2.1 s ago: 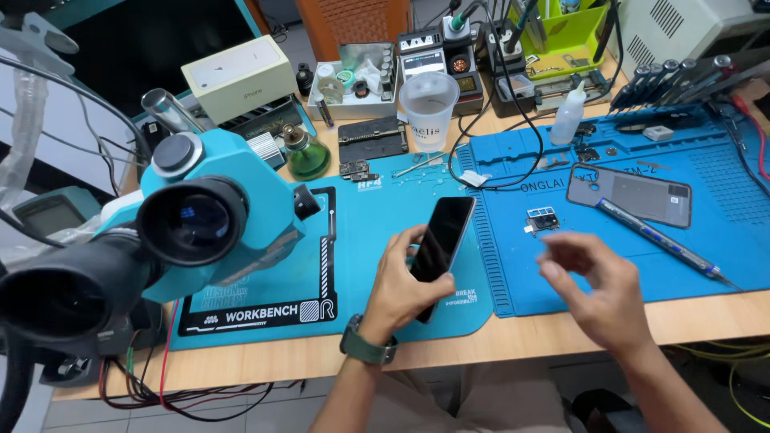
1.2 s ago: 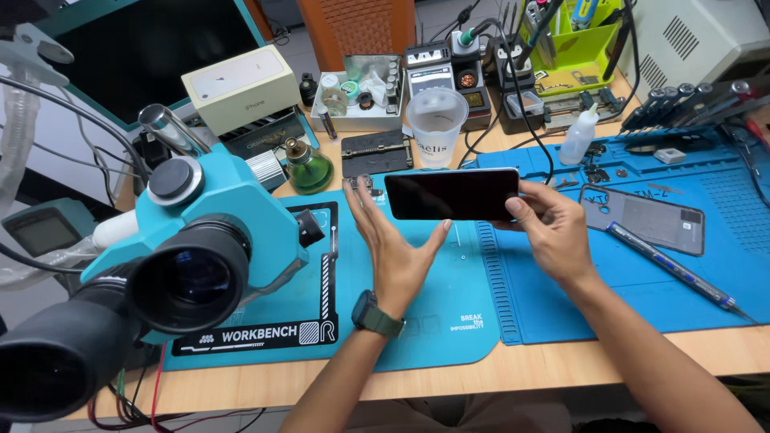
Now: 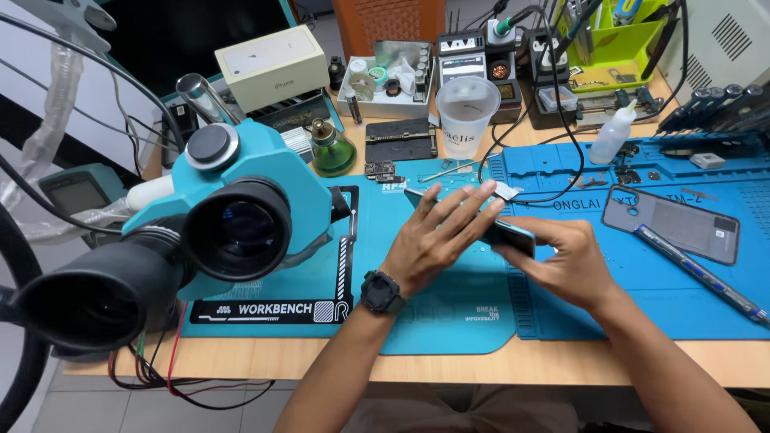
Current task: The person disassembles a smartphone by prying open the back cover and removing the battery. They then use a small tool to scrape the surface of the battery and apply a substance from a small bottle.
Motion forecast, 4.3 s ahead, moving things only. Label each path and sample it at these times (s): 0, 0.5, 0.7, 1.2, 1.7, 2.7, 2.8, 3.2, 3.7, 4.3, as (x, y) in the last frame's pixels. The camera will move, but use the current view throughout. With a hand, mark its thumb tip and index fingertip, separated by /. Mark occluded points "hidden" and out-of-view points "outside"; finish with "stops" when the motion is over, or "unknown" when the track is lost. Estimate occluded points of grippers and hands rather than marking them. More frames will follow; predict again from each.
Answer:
black smartphone: (472, 219) (457, 222) (448, 213) (456, 216) (461, 217) (466, 220) (467, 220) (467, 220) (468, 219) (474, 220)
left hand: (482, 217)/(506, 203) (479, 230)/(394, 186) (476, 232)/(395, 161) (489, 239)/(425, 161) (494, 243)/(435, 165) (499, 249)/(447, 169) (500, 250)/(448, 170) (499, 251)/(449, 169) (500, 253)/(452, 167) (490, 259)/(461, 166)
right hand: (501, 249)/(495, 222) (481, 246)/(478, 229) (482, 263)/(476, 233) (495, 258)/(491, 255) (499, 260)/(492, 253) (504, 264)/(496, 260) (504, 263)/(497, 261) (503, 264)/(500, 265) (505, 266)/(498, 264) (508, 250)/(502, 254)

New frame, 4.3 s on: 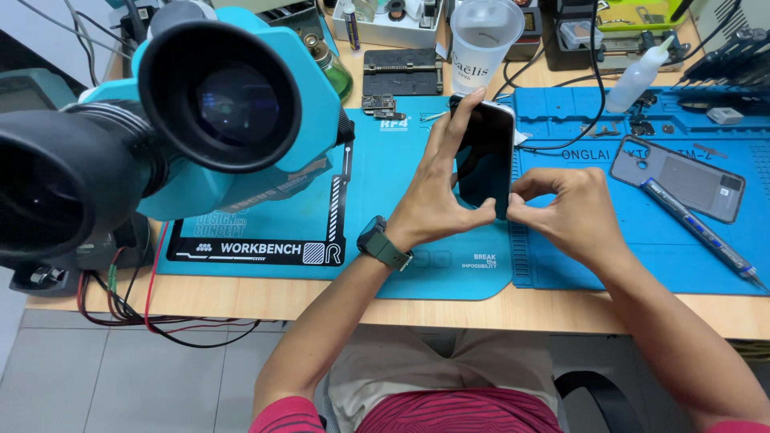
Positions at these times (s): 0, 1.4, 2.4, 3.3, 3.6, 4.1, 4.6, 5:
black smartphone: (485, 156) (489, 160) (498, 171) (489, 199) (491, 212) stops
left hand: (499, 199)/(482, 87) (509, 211)/(484, 108) (451, 169)/(519, 129) (532, 269)/(424, 149) (540, 262)/(444, 151) (538, 260)/(450, 157) (525, 270)/(443, 156) (521, 271)/(437, 155)
right hand: (514, 192)/(507, 196) (524, 139)/(514, 131) (531, 168)/(541, 162) (557, 206)/(538, 196) (560, 250)/(535, 243) (532, 230)/(542, 230) (476, 204)/(495, 202) (461, 193)/(484, 187)

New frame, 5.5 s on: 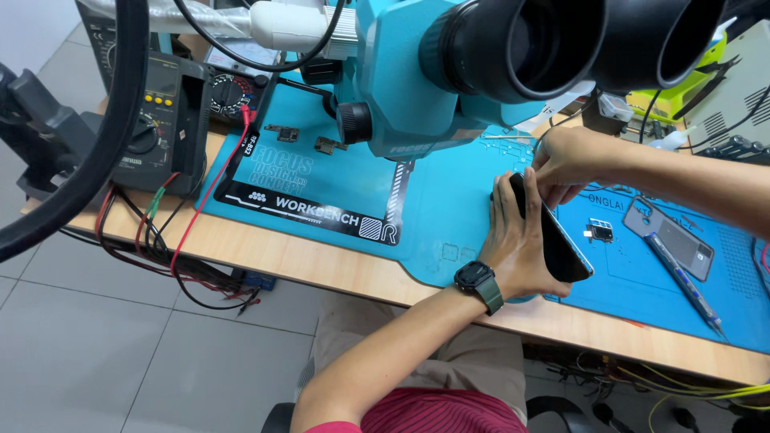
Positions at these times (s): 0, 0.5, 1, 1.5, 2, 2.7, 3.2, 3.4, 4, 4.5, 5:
black smartphone: (553, 235) (551, 235) (546, 194) (559, 198) (567, 196) (575, 204) (544, 191) (526, 182) (506, 196) (507, 198) (502, 202)
white phone midframe: hidden hidden hidden hidden hidden hidden hidden (532, 189) (521, 190) (526, 194) (562, 190)
left hand: (567, 290)/(527, 168) (569, 288)/(526, 171) (542, 241)/(575, 154) (579, 248)/(581, 152) (585, 223)/(561, 136) (592, 236)/(582, 156) (567, 212)/(536, 127) (544, 175)/(499, 110) (501, 164)/(485, 135) (499, 168)/(495, 135) (476, 161)/(493, 138)
right hand: (523, 195)/(531, 193) (509, 174)/(516, 173) (550, 139)/(540, 130) (594, 179)/(583, 164) (613, 197)/(604, 171) (612, 218)/(609, 200) (574, 158)/(559, 162) (532, 236)/(533, 150) (522, 219)/(538, 176) (516, 227)/(538, 187) (582, 205)/(548, 189)

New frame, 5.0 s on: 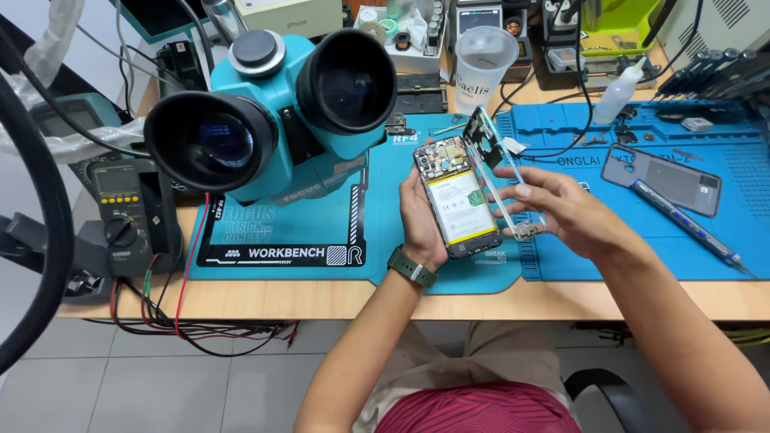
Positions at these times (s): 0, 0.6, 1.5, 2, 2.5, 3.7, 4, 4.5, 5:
black smartphone: (456, 197) (468, 192) (505, 166) (509, 164) (511, 164) (496, 150) (485, 155) (458, 164) (448, 168)
white phone midframe: (500, 173) (556, 194) (563, 192) stops
phone battery with yellow edges: (461, 209) (471, 208) (502, 190) (506, 188) (507, 189) hidden hidden (462, 185) (456, 183)
left hand: (416, 167)/(431, 138) (435, 157)/(461, 127) (477, 145)/(487, 113) (482, 149)/(493, 121) (489, 151)/(495, 124) (487, 195)/(486, 144) (483, 195)/(472, 133) (424, 153)/(452, 123) (411, 156)/(444, 128)
right hand: (513, 187)/(493, 173) (545, 225)/(582, 177) (513, 161)/(513, 160) (514, 168)/(520, 163) (514, 173)/(523, 171) (487, 173)/(479, 169) (464, 175)/(467, 180) (476, 170)/(483, 154) (488, 158)/(482, 163)

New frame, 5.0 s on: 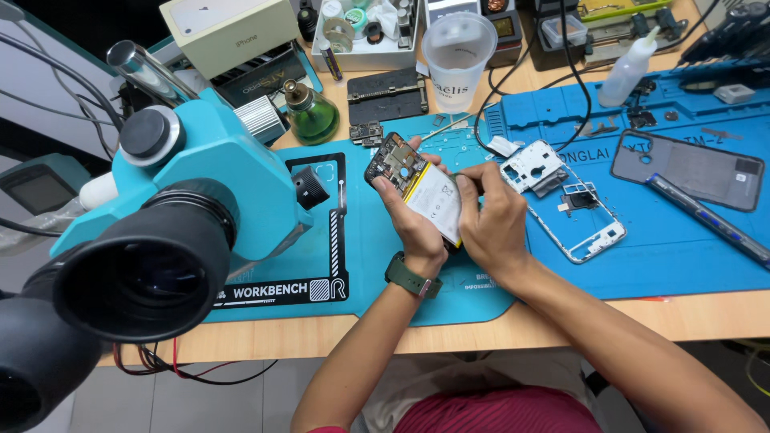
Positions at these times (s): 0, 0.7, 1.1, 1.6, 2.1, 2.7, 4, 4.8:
black smartphone: (420, 192) (427, 190) (403, 187) (373, 210) (373, 217) stops
phone battery with yellow edges: (434, 204) (489, 172) (560, 210) (525, 259) (492, 263) (500, 286) (509, 298) (507, 293)
left hand: (378, 182)/(416, 140) (379, 171)/(437, 132) (344, 155)/(410, 133) (385, 193)/(337, 168) (472, 262)/(457, 231) (469, 276)/(471, 283) (481, 284)/(488, 284) (479, 285)/(476, 271)
right hand: (467, 172)/(462, 178) (492, 159)/(477, 152) (545, 189)/(512, 191) (554, 227)/(476, 229) (501, 259)/(495, 241) (505, 275)/(496, 265) (518, 287)/(507, 269) (513, 288)/(504, 265)

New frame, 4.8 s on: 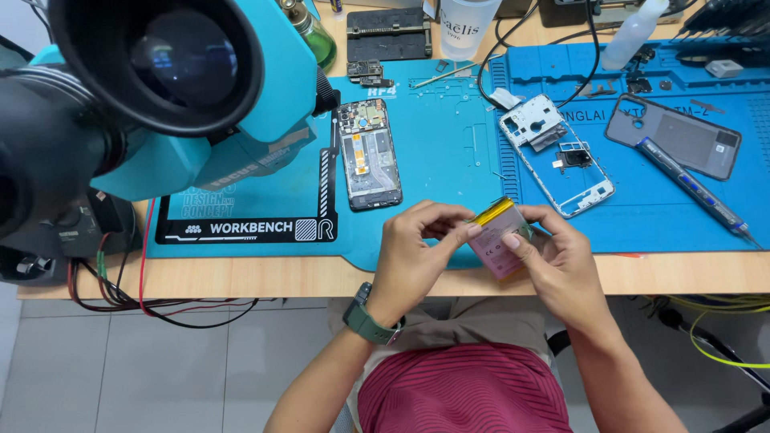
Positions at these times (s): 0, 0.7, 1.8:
phone battery with yellow edges: (500, 238) (482, 245) (483, 261)
right hand: (506, 236)/(499, 213) (496, 251)/(534, 217) (576, 216)/(563, 216)

